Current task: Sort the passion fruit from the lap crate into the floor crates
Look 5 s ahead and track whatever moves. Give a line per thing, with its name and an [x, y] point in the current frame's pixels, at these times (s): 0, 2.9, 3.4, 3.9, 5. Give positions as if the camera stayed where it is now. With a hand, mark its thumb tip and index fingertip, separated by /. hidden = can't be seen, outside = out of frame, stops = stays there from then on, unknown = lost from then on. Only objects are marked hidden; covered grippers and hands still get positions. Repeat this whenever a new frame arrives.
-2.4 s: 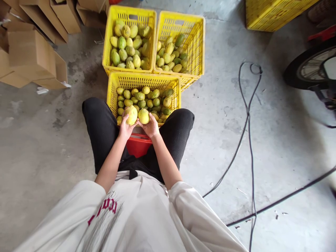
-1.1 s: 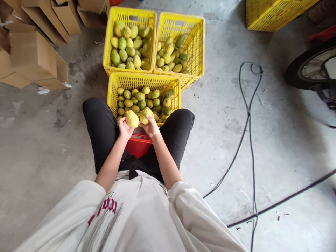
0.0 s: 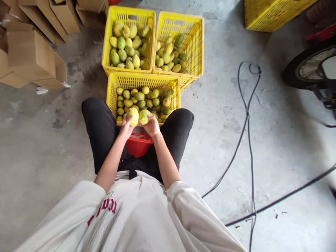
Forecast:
left hand: [133, 115]/[131, 110] [114, 59]/[118, 52] [140, 132]/[136, 122] [140, 130]/[140, 126] [141, 130]/[140, 125]
right hand: [147, 114]/[146, 111] [145, 127]/[143, 123] stops

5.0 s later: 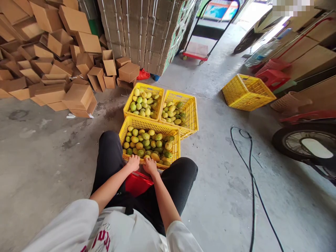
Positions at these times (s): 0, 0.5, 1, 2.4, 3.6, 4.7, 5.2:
left hand: [142, 167]/[142, 161] [139, 166]/[141, 161] [137, 165]/[139, 160] [138, 167]/[141, 165] [131, 153]/[128, 151] [136, 150]/[134, 145] [142, 145]/[138, 144]

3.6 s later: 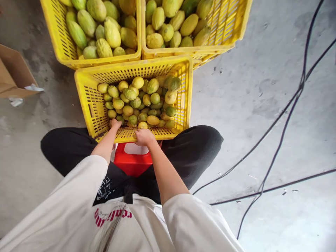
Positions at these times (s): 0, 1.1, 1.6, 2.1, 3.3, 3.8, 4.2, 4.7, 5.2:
large yellow passion fruit: hidden hidden hidden hidden [117, 128] [108, 127] [101, 127] [111, 144] [116, 140]
green striped passion fruit: hidden hidden hidden [125, 116] [116, 146] [117, 138] [125, 140] [142, 142] [140, 153]
left hand: [122, 122]/[118, 119] [126, 116]/[120, 111] [130, 107]/[124, 108] [133, 106]/[131, 111] [117, 127]/[116, 123] unknown
right hand: [134, 141]/[136, 134] [133, 139]/[135, 134] [133, 139]/[135, 134] [133, 139]/[135, 134] [133, 137]/[133, 129] [106, 149]/[109, 126] [112, 147]/[121, 132] [142, 144]/[133, 133] [134, 161]/[138, 136]

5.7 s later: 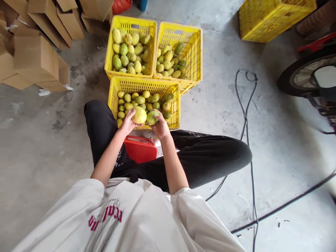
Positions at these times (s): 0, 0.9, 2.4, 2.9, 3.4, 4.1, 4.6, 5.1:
large yellow passion fruit: [139, 115] [141, 119] [140, 116] [140, 117] [140, 117] [139, 117] [141, 121] [138, 122]
left hand: [136, 109]/[136, 106] [139, 112]/[139, 113] [139, 111]/[138, 108] [141, 112]/[140, 110] [139, 111]/[139, 108] [140, 112]/[138, 109] [145, 115]/[142, 115] [134, 112]/[136, 116]
right hand: [154, 113]/[154, 111] [148, 115]/[153, 113] [148, 114]/[153, 112] [148, 116]/[152, 112] [147, 116]/[151, 113] [150, 114]/[153, 111] [151, 113]/[151, 118] [156, 114]/[153, 118]

